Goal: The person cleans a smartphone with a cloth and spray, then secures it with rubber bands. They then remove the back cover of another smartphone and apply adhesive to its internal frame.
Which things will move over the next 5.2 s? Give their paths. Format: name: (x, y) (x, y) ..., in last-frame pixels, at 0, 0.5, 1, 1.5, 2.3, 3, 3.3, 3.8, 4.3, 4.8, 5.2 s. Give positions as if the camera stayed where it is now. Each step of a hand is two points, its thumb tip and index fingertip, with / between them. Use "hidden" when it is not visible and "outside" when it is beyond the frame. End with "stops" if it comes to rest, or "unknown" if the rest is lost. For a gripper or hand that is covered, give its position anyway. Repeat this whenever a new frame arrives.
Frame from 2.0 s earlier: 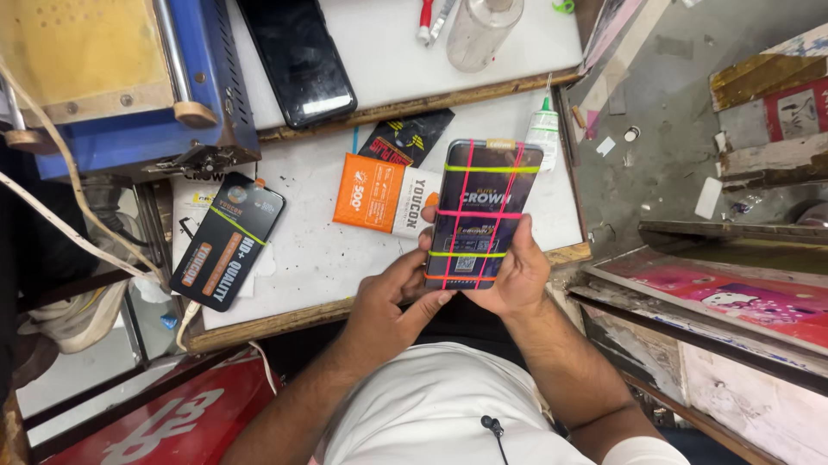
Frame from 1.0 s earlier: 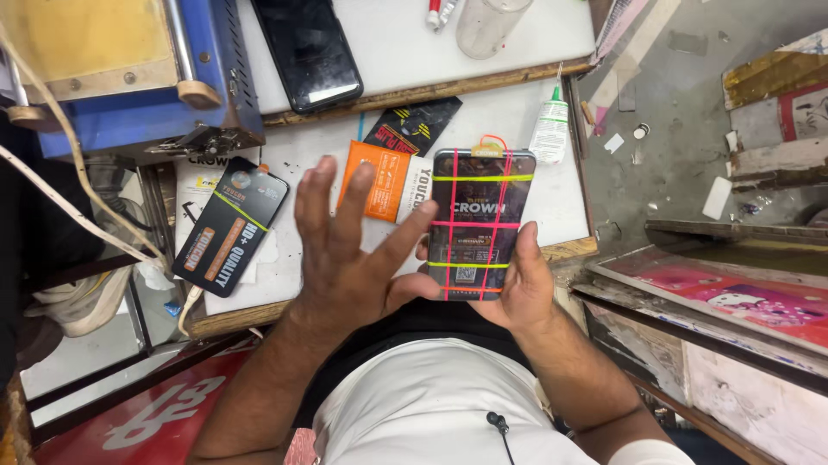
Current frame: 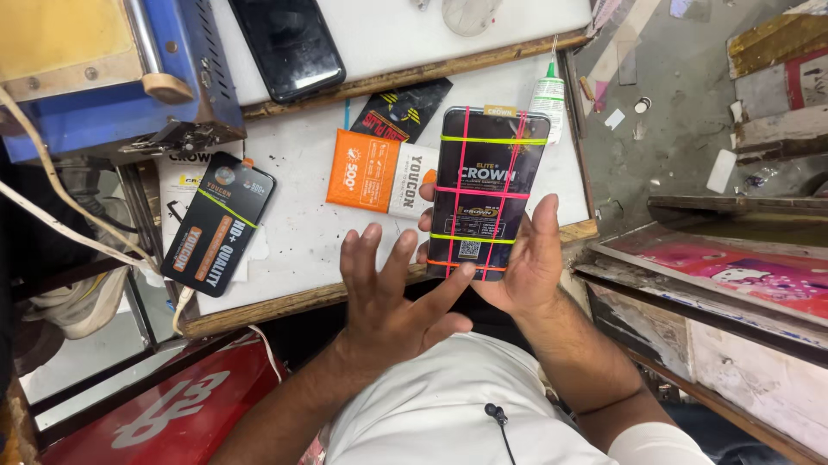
Crown smartphone wrapped in rubber bands: (485, 194) (487, 199) (484, 196) (482, 200) (459, 196) (357, 47) outside outside stops
smartphone with Youcon screen film: (219, 225) (219, 225) (219, 225) (219, 225) (219, 225) (219, 225) (219, 225) (219, 225) (237, 234) (393, 223) (429, 204)
yellow-green rubber band: (228, 209) (228, 209) (228, 209) (228, 209) (228, 209) (228, 209) (228, 209) (234, 224) (240, 237) (405, 213) (435, 203)
white charging cable: (176, 316) (176, 316) (176, 316) (176, 316) (176, 316) (176, 316) (176, 316) (228, 324) (284, 333) (347, 342) hidden
left hand: (473, 325)/(470, 264) (444, 325)/(433, 265) (485, 334)/(485, 285) (488, 324)/(489, 271) (477, 267)/(426, 202) (373, 115)/(323, 1) (407, 36)/outside (298, 204)/(260, 155) (263, 263)/(232, 186) (364, 216)/(413, 181) (453, 248)/(418, 163)
right hand: (562, 197)/(457, 169) (564, 201)/(452, 176) (566, 199)/(453, 172) (569, 202)/(449, 177) (500, 207)/(444, 188) (514, 223)/(504, 224) (528, 201)/(524, 201) (487, 220)/(488, 210) (487, 223)/(486, 213) (449, 247)/(445, 226) (462, 225)/(439, 200)

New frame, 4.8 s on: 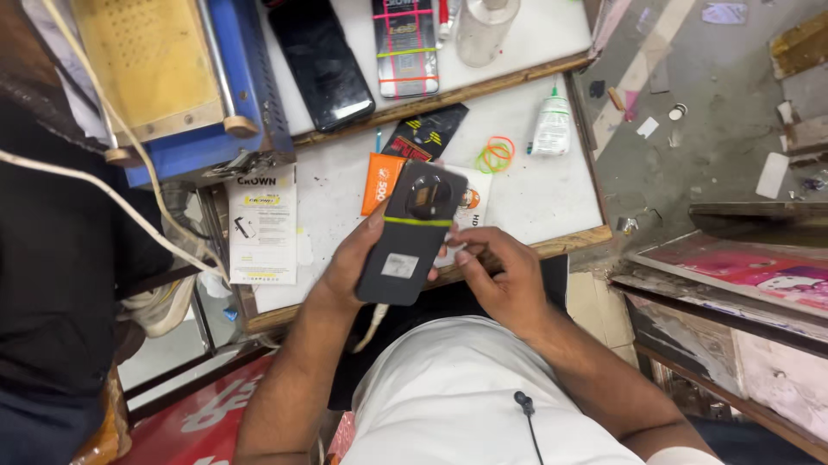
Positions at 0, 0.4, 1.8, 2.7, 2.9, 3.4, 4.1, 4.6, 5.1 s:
smartphone with Youcon screen film: (411, 232) (446, 216) (449, 196) (446, 208) (445, 214) (461, 225) (458, 251) (457, 240) (502, 215)
yellow-green rubber band: (418, 221) (447, 213) (440, 183) (425, 203) (443, 216) (491, 184) (512, 95) (527, 26) (527, 26)
white charging cable: (367, 336) hidden hidden hidden hidden hidden hidden hidden (435, 283)
left hand: (384, 224)/(429, 195) (466, 255)/(433, 178) (457, 250)/(405, 174) (456, 262)/(420, 186) (455, 266)/(419, 191) (463, 267)/(420, 189) (449, 289)/(421, 214) (452, 282)/(413, 204) (474, 275)/(432, 204)
right hand: (464, 256)/(461, 236) (476, 235)/(457, 213) (494, 215)/(457, 194) (475, 212)/(479, 212) (490, 234)/(487, 236) (527, 191)/(526, 193) (543, 72)/(549, 73) (590, 38)/(580, 4) (539, 192)/(487, 175)

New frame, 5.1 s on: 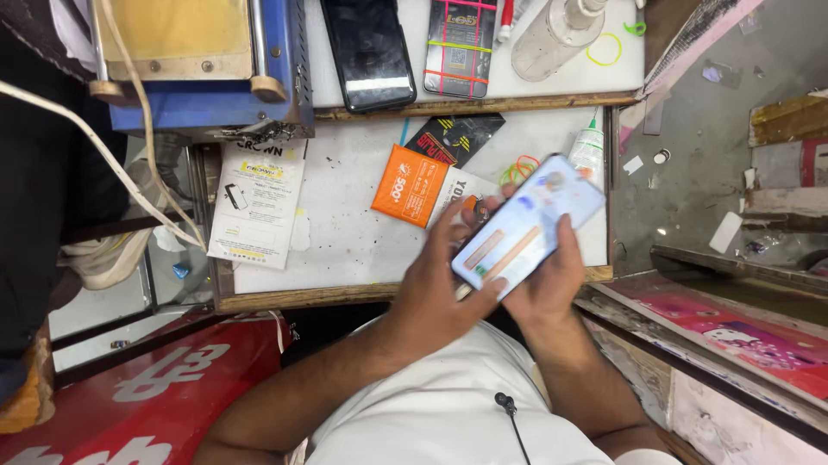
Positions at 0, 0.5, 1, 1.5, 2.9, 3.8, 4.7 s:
smartphone with Youcon screen film: (528, 229) (610, 228) (422, 227) (408, 221) (454, 234) (439, 234) (442, 227)
white charging cable: (461, 293) (392, 286) (228, 291) (301, 273) (258, 270) stops
orange and white Youcon box: (439, 194) (439, 194) (439, 194) (439, 194) (457, 269) (441, 270) (441, 270)
left hand: (498, 289)/(464, 208) (293, 307)/(279, 298) (117, 285)/(105, 280) (300, 285)/(276, 226) (426, 274)/(441, 205) (400, 275)/(386, 209) (404, 258)/(392, 217)
right hand: (575, 213)/(517, 185) (667, 217)/(619, 184) (455, 208)/(420, 181) (438, 202)/(387, 184) (479, 272)/(489, 217) (487, 265)/(503, 205) (487, 262)/(502, 219)

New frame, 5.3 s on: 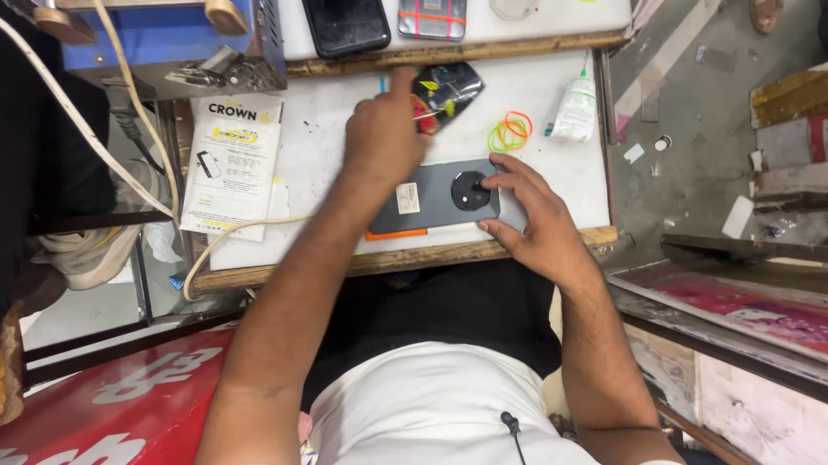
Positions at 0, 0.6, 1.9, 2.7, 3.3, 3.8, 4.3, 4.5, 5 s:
gray phone back cover: (432, 196) (432, 195) (431, 197) (575, 167) (481, 127) (393, 121) stops
black printed card with pale blue reverse: (444, 96) (369, 140) (381, 111) (410, 121) (285, 98) (256, 146) (285, 129) (272, 144) (272, 144)
white glue tube with green nozzle: (574, 108) (574, 108) (574, 108) (574, 108) (574, 108) (574, 108) (574, 108) (574, 108) (565, 88)
left hand: (430, 138)/(410, 75) (345, 175)/(344, 151) (381, 169)/(379, 159) (390, 163)/(389, 163) (271, 148)/(258, 132) (204, 167)/(213, 137) (349, 156)/(321, 113) (439, 134)/(429, 102) (539, 127)/(563, 106)
right hand: (482, 230)/(489, 185) (431, 240)/(424, 202) (431, 240)/(436, 160) (538, 168)/(538, 137) (495, 149)/(491, 117) (406, 170)/(381, 122) (474, 386)/(448, 337) (486, 377)/(469, 329) (567, 284)/(586, 240)

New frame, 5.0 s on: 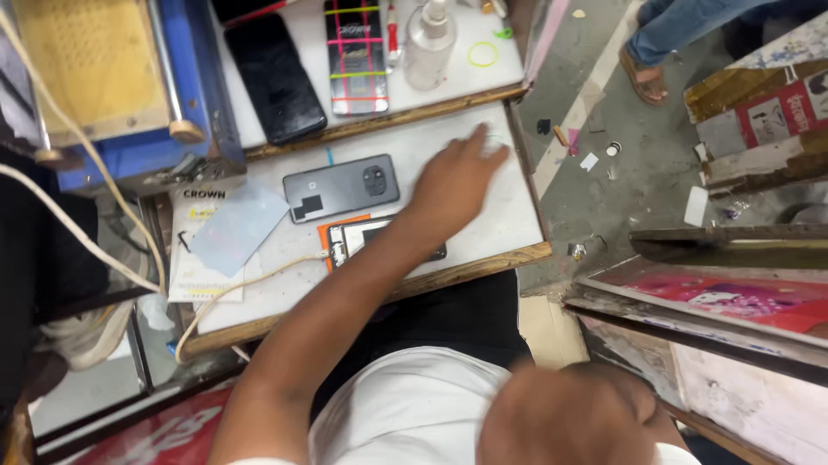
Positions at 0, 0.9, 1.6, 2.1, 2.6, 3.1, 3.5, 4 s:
white glue tube with green nozzle: (494, 142) (376, 263) (305, 251) (301, 249) (350, 242) (427, 223) (430, 225) (435, 226)
small metal ejector pin: hidden (432, 261) (500, 177) stops
left hand: (481, 176)/(498, 156) (373, 271)/(378, 253) (302, 253)/(304, 247) (289, 262)/(293, 235) (332, 261)/(343, 227) (407, 237)/(423, 208) (405, 239)/(424, 211) (402, 239)/(429, 211)
right hand: (504, 322)/(510, 283) (435, 259)/(434, 254) (490, 191)/(482, 165) (438, 290)/(446, 234) (443, 284)/(452, 261) (445, 283)/(456, 269) (442, 279)/(462, 253) (446, 278)/(468, 249)

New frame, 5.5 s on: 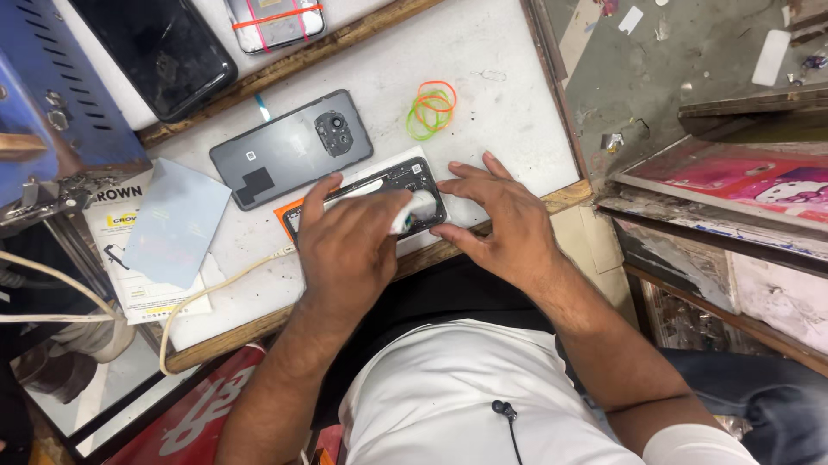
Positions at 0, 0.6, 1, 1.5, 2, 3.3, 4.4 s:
white glue tube with green nozzle: (413, 212) (420, 230) (417, 236) (406, 240) (387, 248) (353, 269) (325, 283)
left hand: (379, 222)/(403, 191) (390, 236)/(411, 212) (389, 242)/(411, 219) (375, 251)/(399, 224) (354, 261)/(379, 232) (328, 284)/(338, 257) (299, 308)/(302, 273)
right hand: (435, 233)/(455, 189) (442, 239)/(429, 196) (446, 239)/(431, 198) (439, 239)/(432, 197) stops

